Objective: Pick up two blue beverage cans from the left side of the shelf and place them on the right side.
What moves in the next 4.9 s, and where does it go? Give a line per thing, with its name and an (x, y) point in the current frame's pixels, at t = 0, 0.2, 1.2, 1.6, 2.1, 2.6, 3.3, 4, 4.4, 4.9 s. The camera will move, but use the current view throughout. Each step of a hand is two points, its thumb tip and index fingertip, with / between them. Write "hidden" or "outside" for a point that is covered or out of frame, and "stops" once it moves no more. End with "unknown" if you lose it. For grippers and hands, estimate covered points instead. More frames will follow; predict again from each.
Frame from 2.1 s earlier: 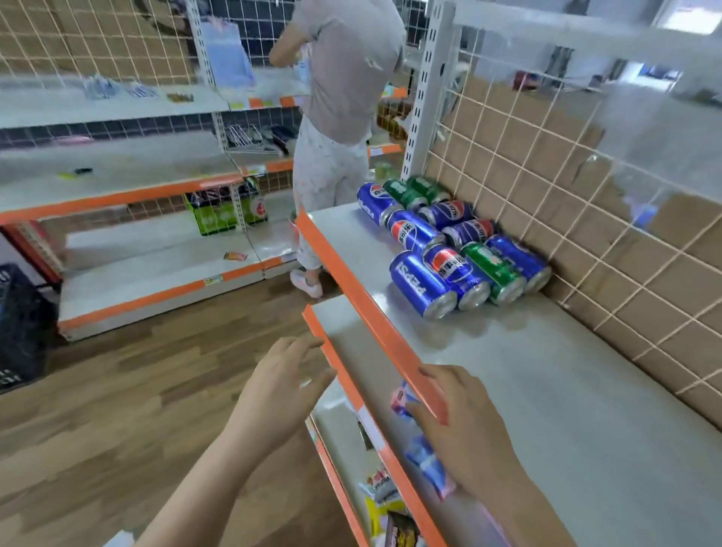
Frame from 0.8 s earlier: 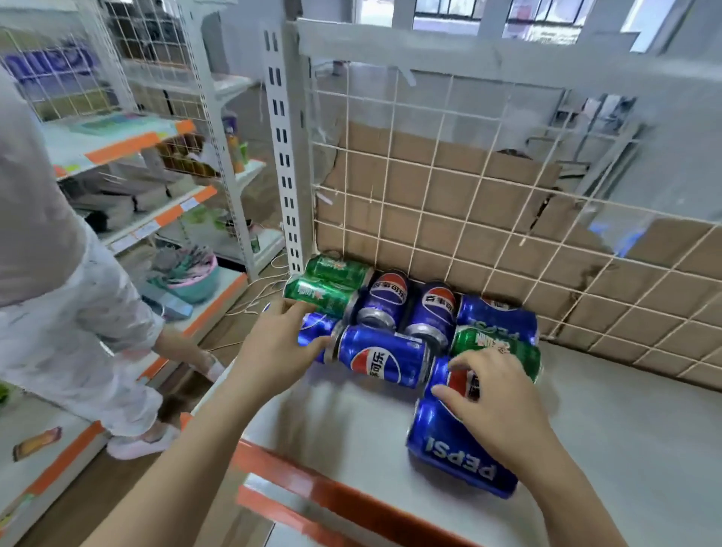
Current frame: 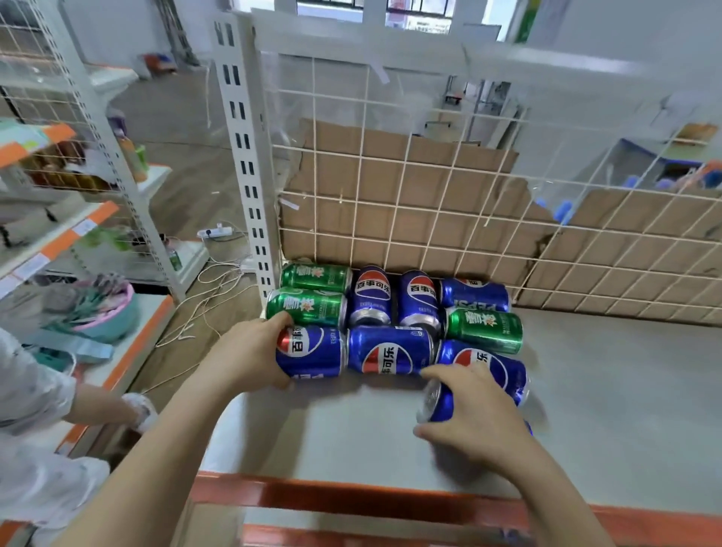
blue Pepsi can: (308, 351) (304, 352) (416, 438) outside outside outside outside outside outside outside
blue Pepsi can: (468, 412) (440, 402) (527, 475) outside outside outside outside outside outside outside
left hand: (291, 386)/(292, 329) (296, 384)/(299, 319) (453, 402)/(447, 339) outside outside outside outside outside outside outside
right hand: (409, 420)/(414, 361) (405, 371)/(423, 334) (534, 430)/(543, 413) outside outside outside outside outside outside outside

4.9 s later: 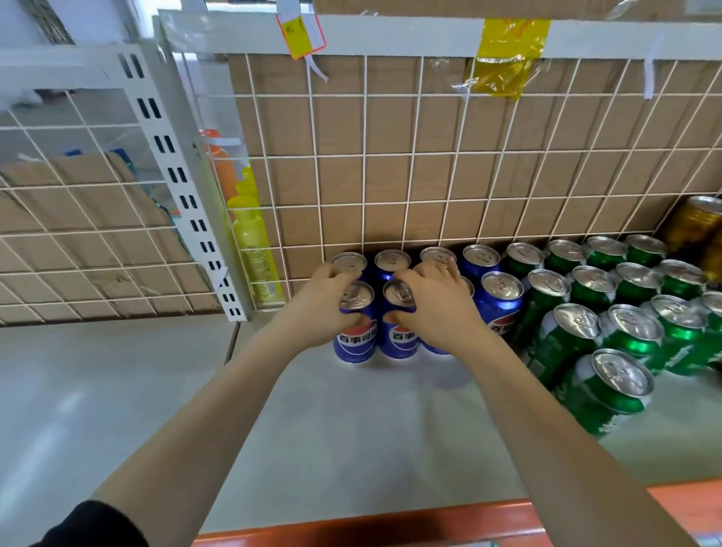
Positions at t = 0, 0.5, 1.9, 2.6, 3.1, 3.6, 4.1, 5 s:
left hand: (365, 314)/(362, 264) (351, 362)/(320, 304) outside outside outside outside outside outside
right hand: (385, 310)/(394, 270) (393, 371)/(414, 296) outside outside outside outside outside outside

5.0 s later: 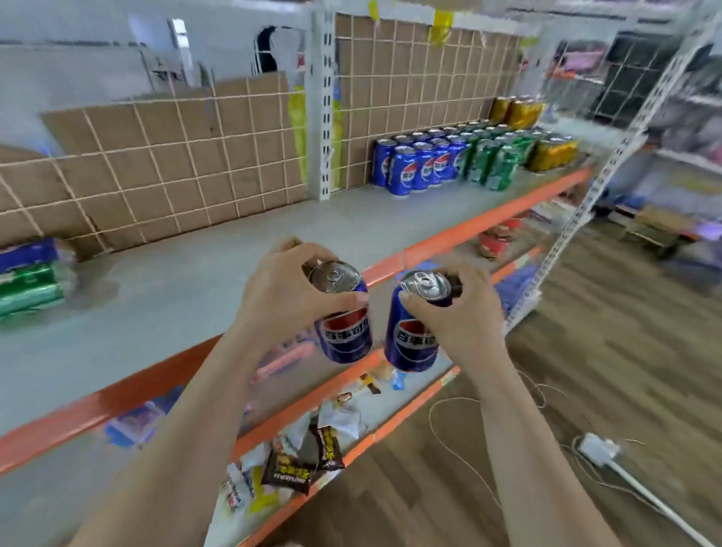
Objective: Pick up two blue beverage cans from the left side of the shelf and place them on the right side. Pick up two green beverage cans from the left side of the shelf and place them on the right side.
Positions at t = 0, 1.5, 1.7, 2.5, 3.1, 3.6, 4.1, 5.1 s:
blue Pepsi can: (341, 315) (469, 164) (463, 162) (456, 170) stops
blue Pepsi can: (416, 321) (487, 166) (478, 159) (470, 165) stops
left hand: (366, 299)/(342, 265) (487, 153)/(466, 145) (478, 149)/(457, 139) (469, 154)/(445, 141) (451, 172)/(425, 159) (421, 276)/(375, 303) (355, 442)/(307, 490) outside
right hand: (401, 293)/(425, 280) (486, 151)/(489, 142) (478, 144)/(476, 134) (471, 151)/(465, 135) (463, 164)/(452, 149) (421, 263)/(397, 243) (379, 357)/(343, 346) outside

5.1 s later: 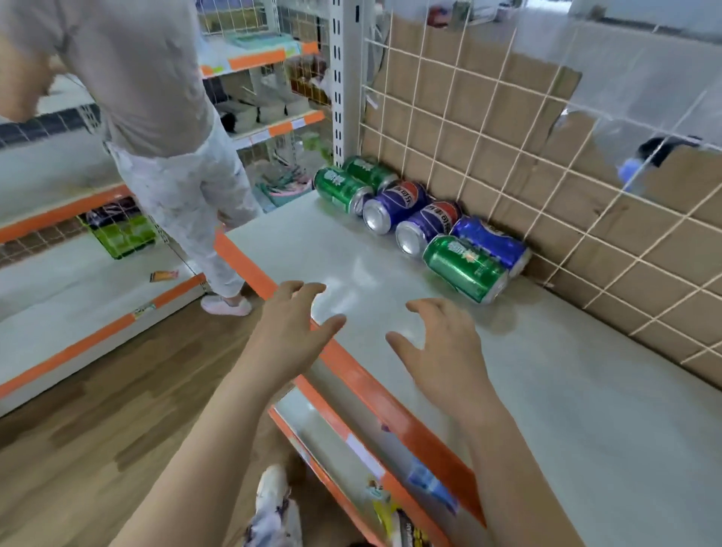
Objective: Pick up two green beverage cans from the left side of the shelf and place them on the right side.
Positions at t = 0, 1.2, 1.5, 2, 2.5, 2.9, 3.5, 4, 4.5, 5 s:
green Sprite can: (342, 191) (350, 199) (342, 203) (312, 190) (298, 189) (353, 226) outside hidden hidden hidden
green Sprite can: (370, 174) (364, 174) (360, 180) (348, 183) (332, 193) (391, 254) outside hidden hidden hidden
left hand: (342, 310)/(325, 279) (345, 173)/(340, 174) (339, 177)/(324, 190) (315, 159)/(312, 168) (316, 171)/(320, 160) (380, 221)/(387, 195) unknown
right hand: (390, 330)/(406, 299) (356, 172)/(371, 157) (350, 178)/(368, 159) (320, 166)/(342, 152) (321, 164)/(345, 163) (384, 221)/(426, 218) unknown

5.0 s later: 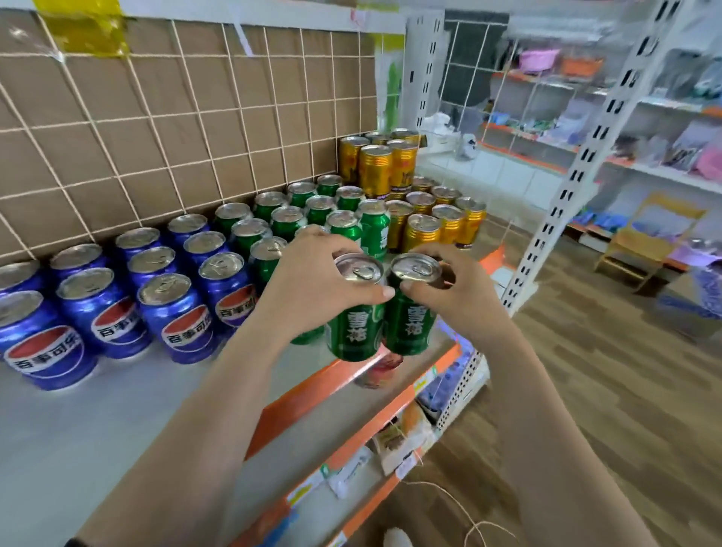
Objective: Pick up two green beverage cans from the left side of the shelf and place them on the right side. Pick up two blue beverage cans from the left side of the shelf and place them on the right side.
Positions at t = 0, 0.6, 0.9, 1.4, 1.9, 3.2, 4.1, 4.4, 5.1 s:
green Sprite can: (355, 309) (358, 269) (351, 276) (350, 277) (354, 276) (352, 277) hidden hidden hidden
green Sprite can: (411, 305) (399, 260) (386, 257) (384, 257) (385, 256) (389, 247) hidden hidden hidden
left hand: (397, 293)/(370, 265) (378, 255)/(342, 226) (368, 259)/(325, 233) (364, 260)/(322, 235) (362, 259)/(324, 233) (340, 286)/(279, 241) unknown
right hand: (397, 283)/(406, 256) (381, 258)/(373, 230) (373, 254)/(360, 228) (370, 252)/(353, 221) (368, 265)/(360, 221) (339, 288)/(330, 229) outside unknown

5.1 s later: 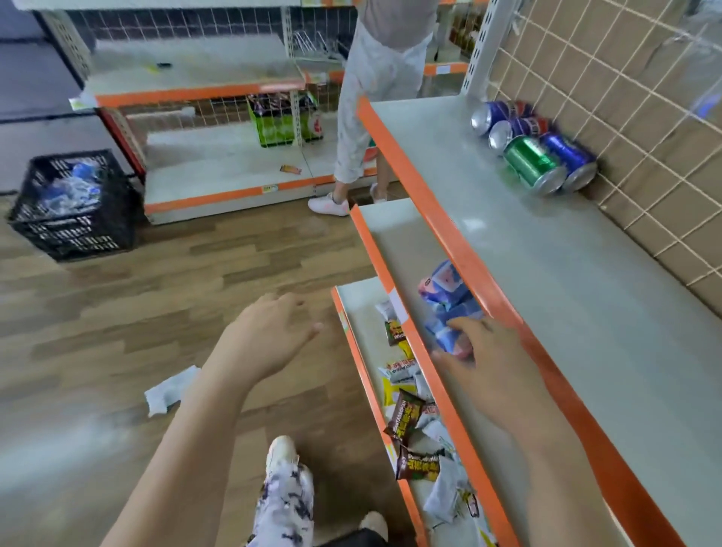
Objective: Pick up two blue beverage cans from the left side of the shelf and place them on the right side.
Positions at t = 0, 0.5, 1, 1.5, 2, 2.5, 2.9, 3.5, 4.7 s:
blue Pepsi can: (500, 115) (500, 115) (500, 115) (500, 115) (500, 115) (500, 132) (493, 104) (488, 87) outside
blue Pepsi can: (519, 132) (519, 132) (519, 132) (519, 132) (519, 132) (517, 130) (519, 116) (512, 112) outside
left hand: (320, 318)/(305, 295) (291, 202)/(287, 189) (362, 129)/(364, 119) (445, 106)/(450, 97) (508, 100)/(518, 92) (520, 123)/(529, 108) (515, 90)/(513, 85) (526, 56)/(524, 69) outside
right hand: (432, 349)/(442, 324) (356, 225)/(377, 215) (420, 143)/(437, 138) (496, 128)/(509, 127) (520, 119)/(541, 123) (506, 109)/(550, 126) (506, 101)/(541, 115) (521, 85)/(537, 93) outside

